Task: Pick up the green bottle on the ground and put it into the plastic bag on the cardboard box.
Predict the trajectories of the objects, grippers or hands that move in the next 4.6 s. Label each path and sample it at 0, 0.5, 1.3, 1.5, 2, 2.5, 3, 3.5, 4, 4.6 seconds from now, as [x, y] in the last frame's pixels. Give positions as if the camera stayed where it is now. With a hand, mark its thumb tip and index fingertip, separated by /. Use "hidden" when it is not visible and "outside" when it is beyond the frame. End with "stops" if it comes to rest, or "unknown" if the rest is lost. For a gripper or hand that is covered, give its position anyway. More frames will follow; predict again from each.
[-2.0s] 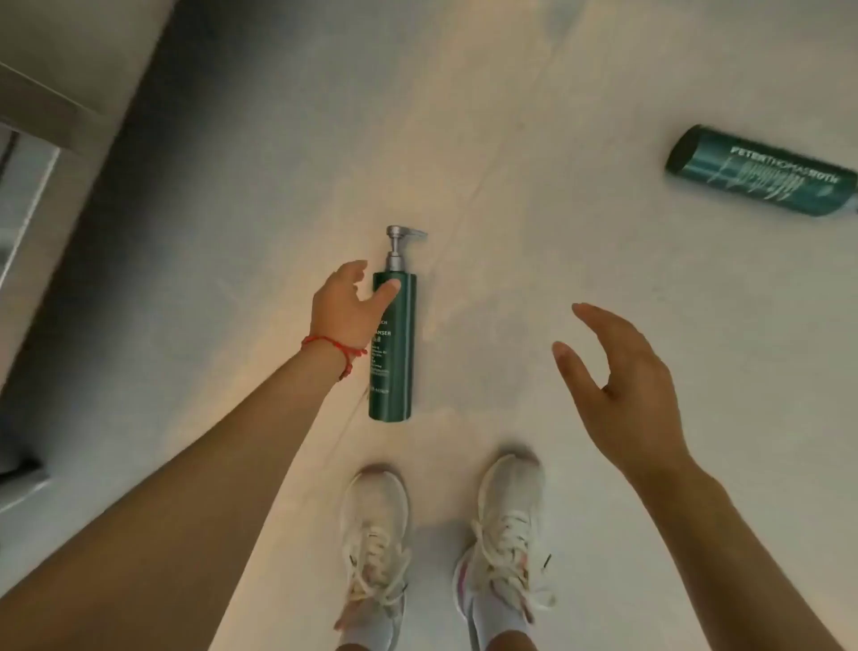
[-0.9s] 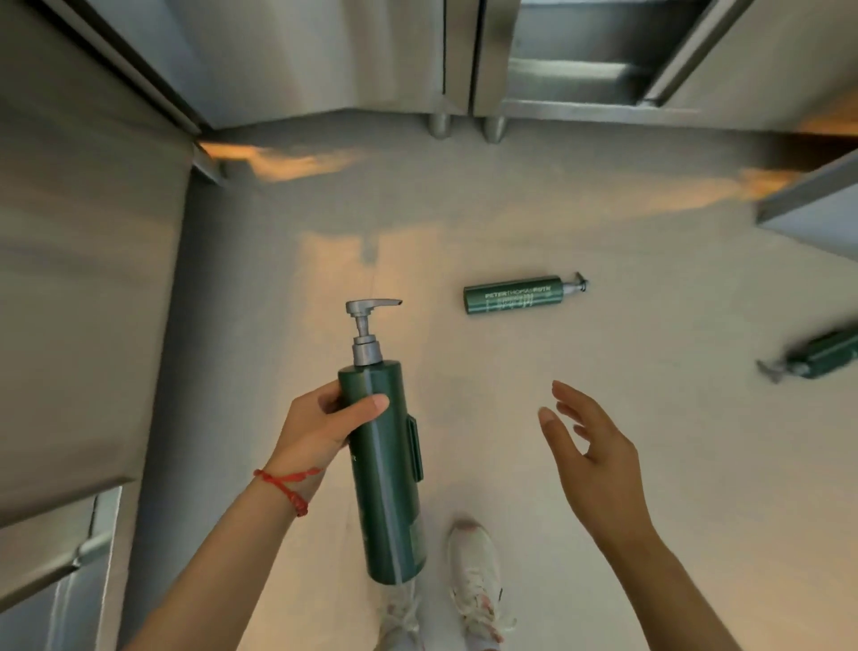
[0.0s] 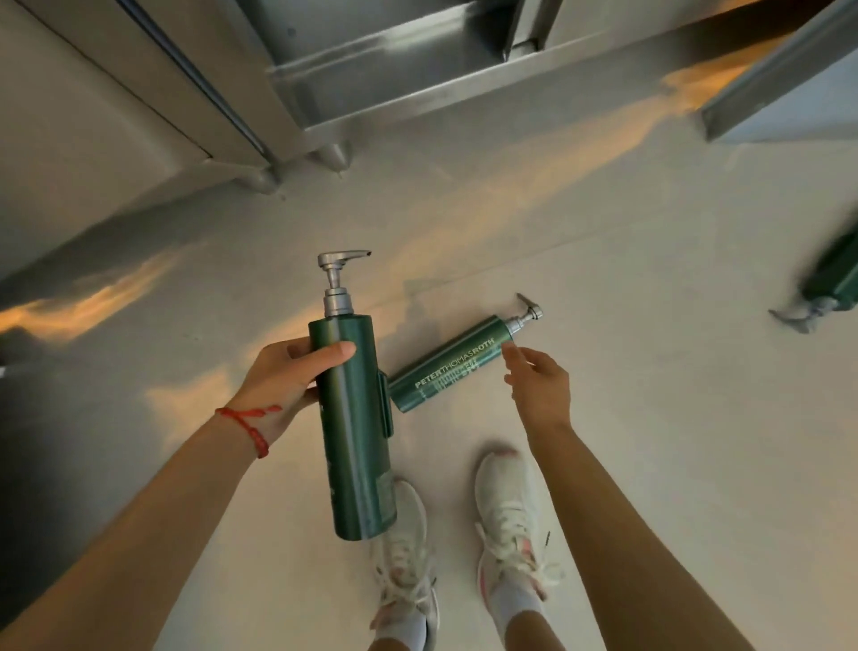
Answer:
green pump bottle: [354, 419] [371, 395] hidden hidden hidden hidden hidden hidden hidden hidden
left hand: [369, 354]/[355, 344] [383, 344]/[374, 340] unknown
right hand: [504, 339]/[509, 349] [477, 322]/[483, 344] unknown

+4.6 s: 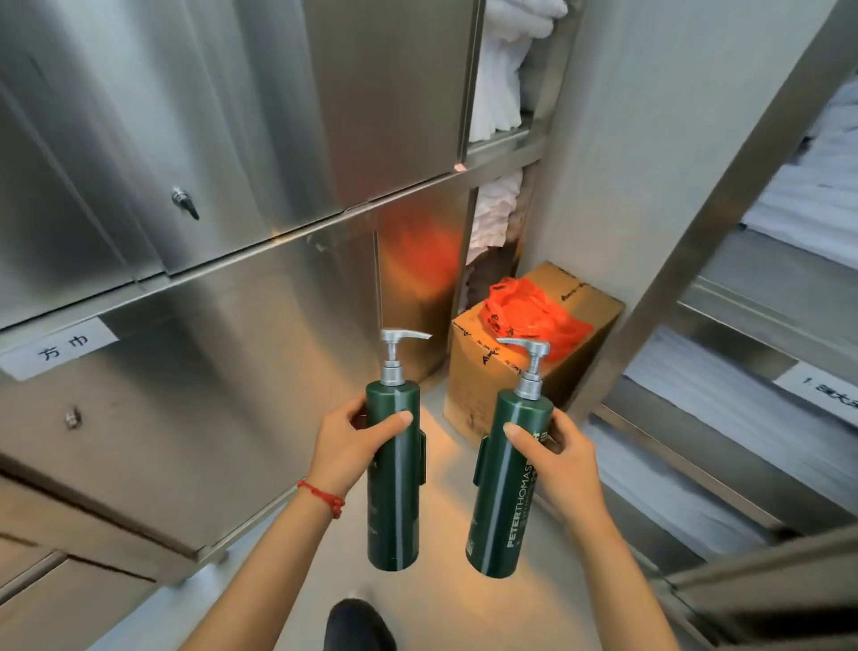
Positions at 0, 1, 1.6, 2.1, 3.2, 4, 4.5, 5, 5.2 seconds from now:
green pump bottle: [393, 470] [474, 272] [528, 251] [543, 277] [545, 281] stops
green pump bottle: [509, 477] [534, 299] [568, 269] [573, 291] [566, 295] stops
left hand: [411, 410]/[397, 396] [493, 248]/[492, 235] [544, 240]/[545, 223] [549, 275]/[549, 261] [545, 279]/[547, 263] [534, 269]/[532, 264] [515, 298]/[518, 293] [517, 351]/[527, 351] [537, 382]/[542, 392]
right hand: [504, 424]/[521, 399] [540, 263]/[557, 257] [566, 244]/[590, 243] [561, 279]/[583, 275] [552, 285]/[577, 280] [557, 285]/[577, 284] [537, 313]/[559, 322] [537, 395]/[568, 415] [537, 445]/[567, 483]

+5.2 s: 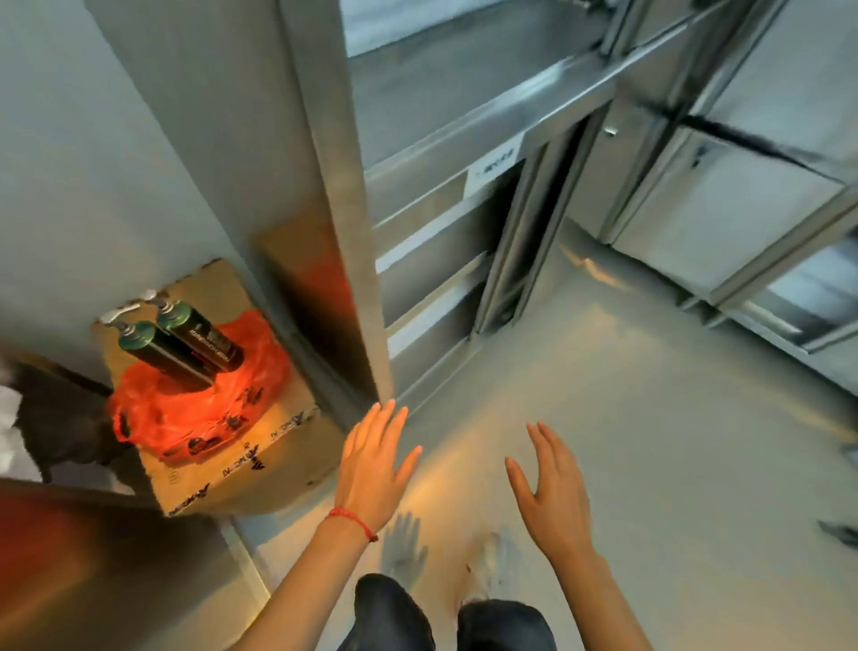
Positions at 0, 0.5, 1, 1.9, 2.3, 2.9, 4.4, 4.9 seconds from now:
green pump bottle: [843, 534] [843, 534] [843, 534] [843, 534] [843, 534] [843, 534] [853, 572] outside
left hand: [420, 433]/[405, 419] [719, 456]/[673, 436] outside outside outside outside outside/[839, 518] outside/[849, 511]
right hand: [511, 458]/[528, 425] [819, 563]/[854, 548] outside outside outside outside [857, 538]/outside outside

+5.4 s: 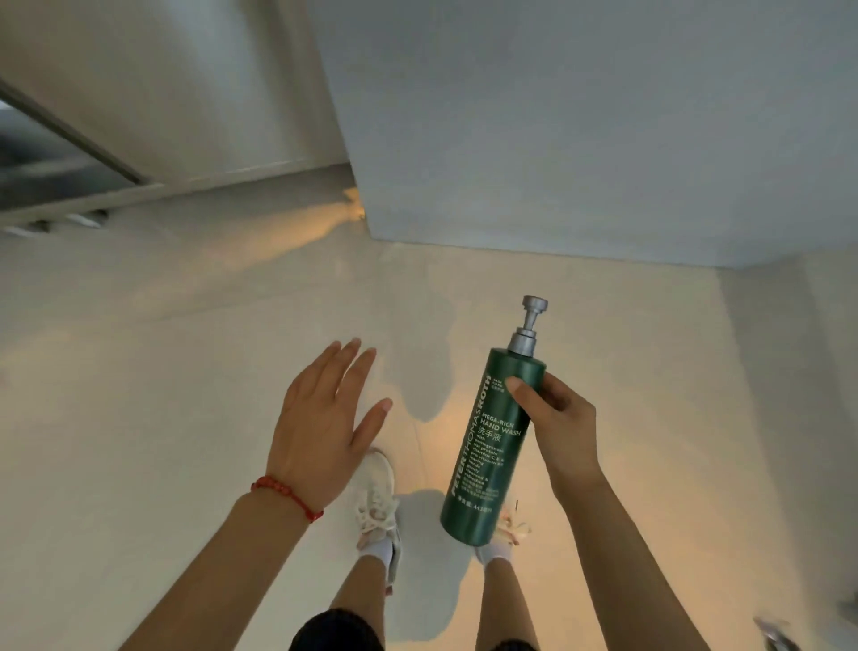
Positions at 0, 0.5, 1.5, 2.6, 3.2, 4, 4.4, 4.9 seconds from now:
green pump bottle: [493, 440] outside hidden outside outside outside outside outside
green pump bottle: [775, 636] [775, 636] [775, 636] [775, 636] [775, 636] outside outside outside
left hand: [385, 396]/[368, 356] [771, 645]/[654, 472] unknown
right hand: [508, 380]/[512, 370] outside unknown

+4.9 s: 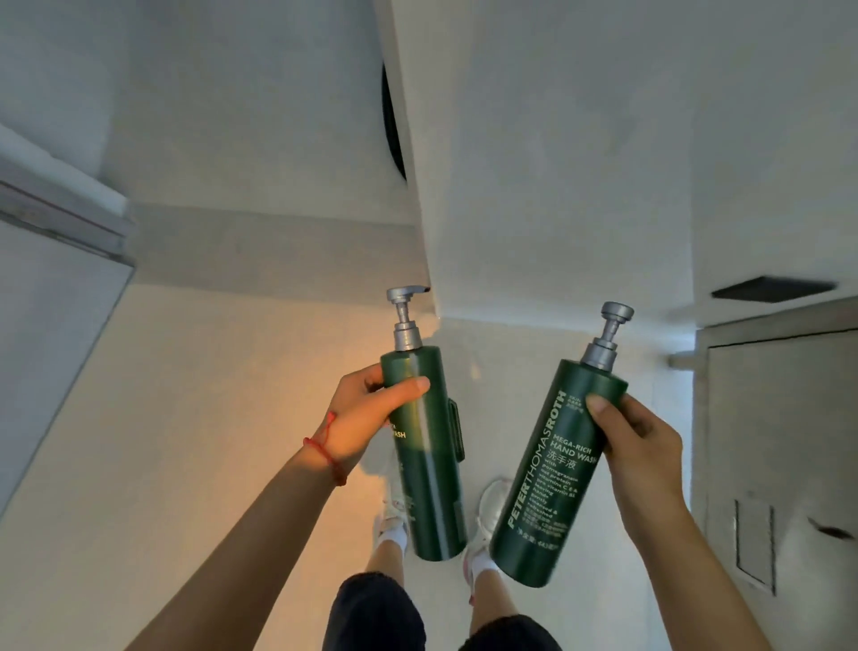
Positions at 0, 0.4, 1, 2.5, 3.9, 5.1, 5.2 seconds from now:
green pump bottle: [560, 466] [784, 597] hidden hidden hidden hidden hidden
green pump bottle: [425, 447] [472, 554] hidden hidden hidden hidden hidden
left hand: [434, 386]/[428, 373] [495, 374]/[476, 339] unknown
right hand: [585, 397]/[585, 386] outside unknown

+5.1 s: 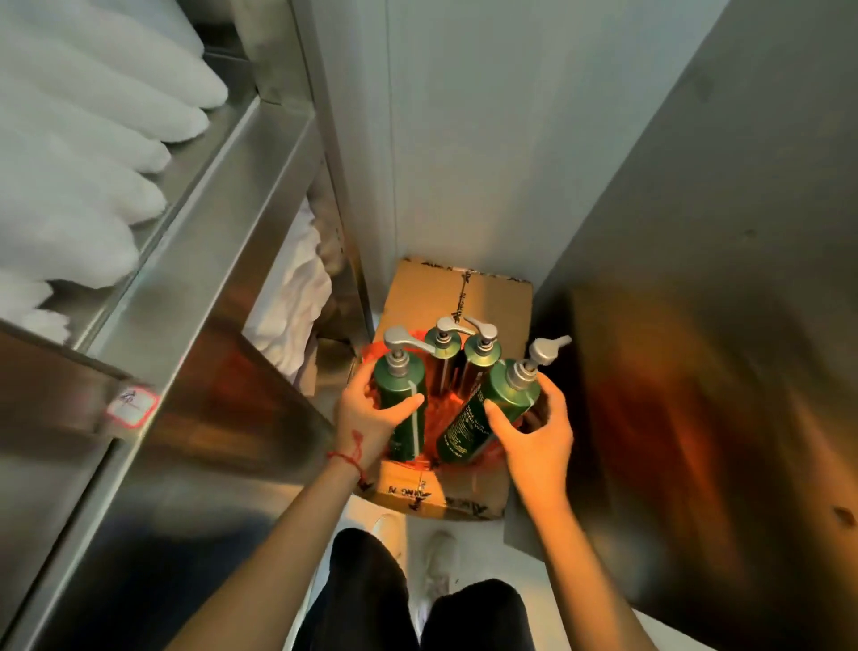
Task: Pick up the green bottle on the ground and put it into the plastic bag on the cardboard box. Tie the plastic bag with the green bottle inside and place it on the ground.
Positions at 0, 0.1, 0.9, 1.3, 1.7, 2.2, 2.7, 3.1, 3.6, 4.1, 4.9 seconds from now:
green pump bottle: [491, 407] [483, 397] [472, 399] [468, 399] [464, 403] stops
green pump bottle: [401, 403] [400, 389] [430, 382] [428, 380] [424, 384] stops
red plastic bag: [436, 423] [436, 423] [436, 423] [436, 423] [436, 423] [436, 423] [437, 403] [440, 390] [451, 364] [460, 379] [459, 363]
left hand: [423, 402]/[395, 359] [426, 394]/[396, 358] [444, 408]/[428, 370] [440, 409]/[426, 367] [434, 412]/[418, 370] [386, 396]/[371, 369] [367, 371]/[354, 370] [367, 355]/[368, 354] [399, 296]/[408, 294] [462, 313]/[469, 301] [483, 293]/[494, 280]
right hand: [484, 406]/[522, 368] [474, 402]/[513, 368] [453, 413]/[482, 381] [452, 416]/[482, 380] [451, 419]/[479, 383] [516, 411]/[531, 393] [514, 394]/[531, 390] [526, 377]/[524, 378] [538, 316]/[526, 318] [495, 314]/[489, 306] [497, 301]/[493, 293]

